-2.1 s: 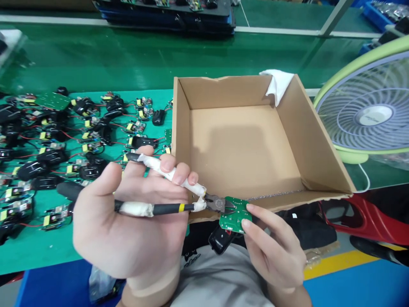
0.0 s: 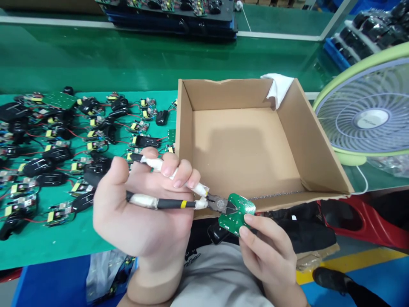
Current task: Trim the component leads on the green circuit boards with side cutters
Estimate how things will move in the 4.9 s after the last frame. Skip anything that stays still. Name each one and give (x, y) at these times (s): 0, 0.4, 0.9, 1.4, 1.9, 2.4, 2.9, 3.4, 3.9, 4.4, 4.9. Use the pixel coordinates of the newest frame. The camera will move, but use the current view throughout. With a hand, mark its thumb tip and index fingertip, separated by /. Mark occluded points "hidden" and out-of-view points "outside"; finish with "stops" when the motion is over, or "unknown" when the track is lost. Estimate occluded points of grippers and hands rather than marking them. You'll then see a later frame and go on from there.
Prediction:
left hand: (113, 152)/(150, 163) (109, 153)/(149, 163) (105, 141)/(144, 166) (123, 150)/(150, 158) (121, 149)/(149, 164) (98, 154)/(146, 166) (105, 155)/(151, 155) (111, 152)/(150, 156) (113, 146)/(143, 158) (112, 154)/(151, 156) (128, 144)/(157, 159)

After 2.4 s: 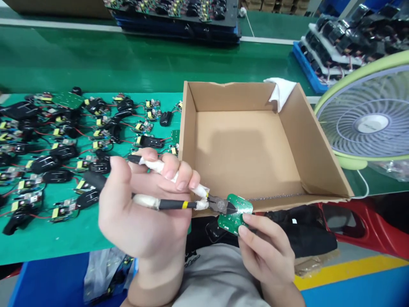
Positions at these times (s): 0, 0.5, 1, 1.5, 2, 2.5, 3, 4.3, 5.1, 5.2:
side cutters with taped handles: (177, 205) (178, 203) (178, 203) (177, 204) (177, 204) (181, 202) (182, 205) (177, 196) (173, 200) (173, 198)
left hand: (108, 152)/(154, 164) (115, 153)/(158, 154) (122, 150)/(157, 154) (125, 145)/(151, 157) (122, 153)/(157, 155) (139, 142)/(164, 158) (147, 138)/(163, 162) (135, 147)/(152, 156) (121, 149)/(136, 190) (123, 151)/(138, 188)

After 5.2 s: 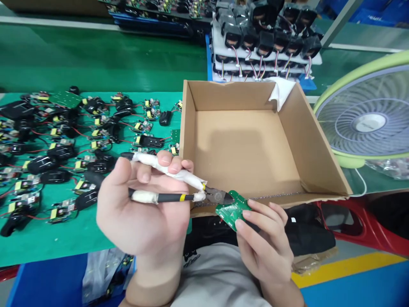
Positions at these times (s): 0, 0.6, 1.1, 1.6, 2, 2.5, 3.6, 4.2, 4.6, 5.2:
side cutters with taped handles: (174, 198) (177, 202) (177, 204) (180, 202) (174, 203) (170, 204) (170, 204) (170, 200) (166, 198) (164, 198)
green circuit board with wired black casing: (234, 211) (231, 212) (232, 212) (232, 213) (230, 215) (237, 217) (229, 218) (238, 224) (239, 214) (239, 204)
left hand: (123, 150)/(139, 188) (124, 161)/(148, 172) (127, 159)/(159, 170) (140, 150)/(154, 186) (117, 151)/(144, 189) (109, 157)/(140, 186) (105, 158)/(141, 182) (106, 164)/(143, 176) (106, 158)/(140, 174) (105, 163)/(141, 175)
right hand: (244, 224)/(234, 226) (234, 229)/(223, 230) (235, 229)/(224, 230) (236, 227)/(224, 227) (238, 233)/(226, 236) (239, 233)/(227, 237) (246, 224)/(237, 227) (258, 232)/(249, 240) unknown

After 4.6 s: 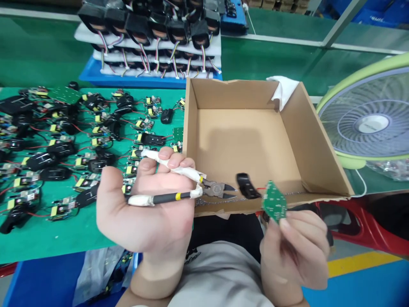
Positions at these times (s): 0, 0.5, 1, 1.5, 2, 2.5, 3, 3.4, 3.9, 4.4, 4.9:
side cutters with taped handles: (170, 197) (168, 197) (179, 201) (182, 202) (184, 202) (180, 204) (179, 203) (179, 203) (178, 207) (179, 204) (181, 206)
green circuit board with wired black casing: (241, 213) (242, 203) (232, 206) (229, 208) (229, 209) (228, 212) stops
left hand: (112, 156)/(144, 172) (110, 160)/(145, 173) (120, 154)/(157, 173) (133, 150)/(160, 171) (149, 145)/(162, 179) (136, 152)/(155, 182) (117, 152)/(156, 184) (119, 152)/(153, 188) (137, 155)/(149, 185) (132, 153)/(157, 159) (142, 150)/(161, 158)

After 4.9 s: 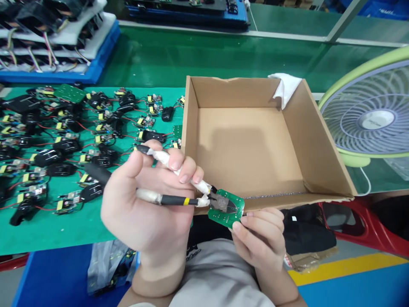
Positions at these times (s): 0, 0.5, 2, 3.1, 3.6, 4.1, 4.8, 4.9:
left hand: (139, 144)/(158, 153) (113, 141)/(154, 158) (104, 149)/(151, 160) (88, 162)/(149, 164) (83, 164)/(144, 161) (94, 159)/(146, 166) (93, 151)/(157, 170) (101, 146)/(155, 173)

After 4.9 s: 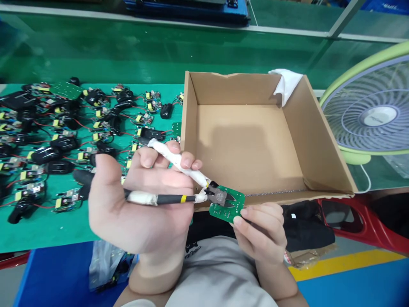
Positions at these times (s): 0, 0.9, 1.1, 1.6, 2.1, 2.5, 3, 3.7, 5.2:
side cutters with taped handles: (175, 199) (176, 201) (183, 205) (176, 209) (179, 206) (184, 205) (183, 207) (179, 202) hidden
green circuit board with wired black casing: (227, 205) (227, 206) (231, 209) (231, 208) (231, 208) (231, 209) (231, 210) (230, 209) (234, 200)
left hand: (96, 141)/(153, 169) (117, 135)/(148, 185) (131, 143)/(154, 183) (122, 160)/(148, 168) (140, 155)/(152, 146) (154, 150)/(158, 158) (154, 148)/(154, 165) (132, 151)/(149, 160) unknown
right hand: (239, 220)/(234, 223) (239, 222)/(235, 226) (242, 224)/(238, 229) (243, 225)/(238, 229) (243, 225)/(239, 228) (244, 224)/(239, 228) (244, 226)/(238, 231) (244, 224)/(239, 228) (240, 218)/(237, 219)

